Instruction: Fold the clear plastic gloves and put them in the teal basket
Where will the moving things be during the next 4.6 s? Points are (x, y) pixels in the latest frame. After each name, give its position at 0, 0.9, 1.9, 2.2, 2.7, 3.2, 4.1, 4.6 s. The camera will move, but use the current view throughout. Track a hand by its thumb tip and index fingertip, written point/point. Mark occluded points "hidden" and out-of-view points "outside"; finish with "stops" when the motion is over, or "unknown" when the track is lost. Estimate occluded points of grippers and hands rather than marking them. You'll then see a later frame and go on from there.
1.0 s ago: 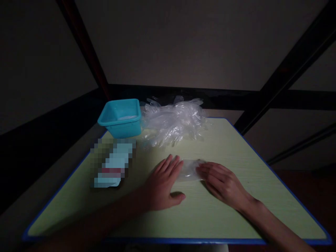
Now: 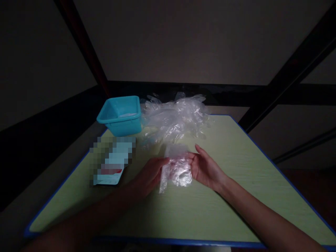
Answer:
folded clear plastic glove: (177, 169) (180, 165) (181, 162) (181, 163) (182, 168) (181, 169) (182, 158) (181, 152)
left hand: (174, 157)/(177, 164) (174, 162)/(172, 167) (171, 161)/(171, 162) (170, 161)/(171, 165) (169, 157)/(172, 150) (172, 157)/(171, 164) (177, 165)/(177, 166) (179, 162)/(178, 162)
right hand: (191, 143)/(181, 158) (179, 166)/(178, 163) (182, 160)/(180, 159) (183, 162)/(183, 164) (190, 163)/(184, 161) (188, 163)/(184, 161) (185, 157)/(186, 156) (191, 159)/(185, 147)

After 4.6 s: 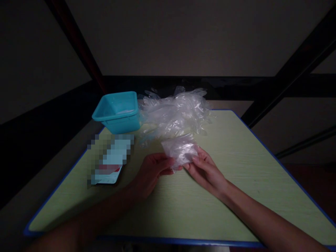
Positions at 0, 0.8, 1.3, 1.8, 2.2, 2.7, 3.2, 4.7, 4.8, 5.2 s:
folded clear plastic glove: (181, 150) (184, 150) (189, 151) (188, 154) (192, 152) (196, 151) (200, 150) hidden (241, 132) (192, 142)
teal plastic basket: (118, 112) (118, 112) (118, 112) (118, 112) (116, 110) (114, 104) (112, 97) (203, 149) stops
left hand: (178, 160)/(177, 160) (183, 168)/(186, 165) (173, 155)/(173, 156) (133, 124)/(129, 121) (124, 115)/(120, 117) unknown
right hand: (191, 157)/(185, 145) (191, 149)/(189, 150) (193, 147)/(192, 148) (189, 151)/(189, 150) (191, 149)/(191, 147) unknown

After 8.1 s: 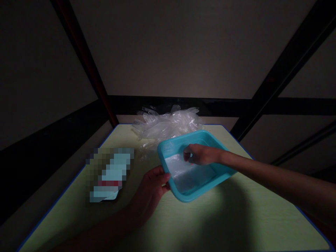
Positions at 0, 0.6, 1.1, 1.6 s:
folded clear plastic glove: (181, 165) (173, 166) (170, 165) (170, 167)
right hand: (192, 160)/(186, 164) (180, 169)/(179, 173) (175, 174)/(174, 174) (173, 176)/(171, 171)

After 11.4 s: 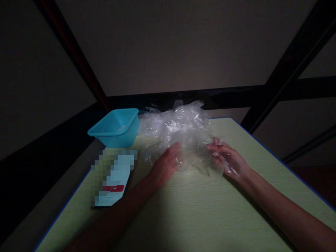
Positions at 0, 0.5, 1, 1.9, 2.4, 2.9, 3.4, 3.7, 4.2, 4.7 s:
clear plastic glove: (200, 154) (206, 161) (203, 179) (209, 182) (205, 189) (208, 199) (208, 202) (208, 197) (205, 193) (209, 205)
left hand: (172, 146)/(179, 145) (162, 145)/(179, 142) (173, 160)/(182, 155) (176, 179)/(185, 164) (179, 154)/(179, 148) (167, 154)/(163, 144) (197, 191)/(190, 166) (200, 194)/(191, 168) (197, 194)/(189, 166) (203, 204)/(195, 176)
right hand: (209, 148)/(211, 146) (222, 161)/(207, 145) (211, 156)/(205, 142) (221, 147)/(217, 136) (219, 143)/(213, 135) (187, 199)/(176, 173) (192, 170)/(182, 159) (198, 157)/(194, 146) (206, 150)/(202, 142) (189, 178)/(178, 164)

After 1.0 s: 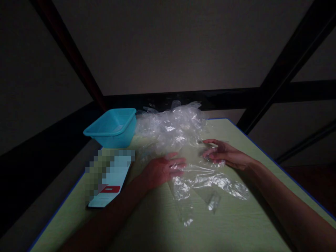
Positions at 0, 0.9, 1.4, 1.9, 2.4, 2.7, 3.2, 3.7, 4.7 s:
clear plastic glove: (200, 179) (206, 182) (202, 188) (204, 198) (204, 201) (204, 196) (202, 193) (205, 204) (205, 190)
left hand: (171, 161)/(180, 155) (173, 179)/(182, 164) (176, 154)/(176, 148) (165, 154)/(161, 144) (194, 191)/(187, 166) (197, 193)/(188, 168) (194, 194)/(186, 166) (200, 203)/(192, 175) (200, 206)/(191, 173)
right hand: (208, 156)/(202, 143) (217, 148)/(214, 136) (216, 143)/(210, 135) (184, 199)/(174, 173) (189, 170)/(180, 159) (195, 158)/(191, 146) (203, 150)/(199, 143) (186, 178)/(175, 164) (220, 183)/(212, 170)

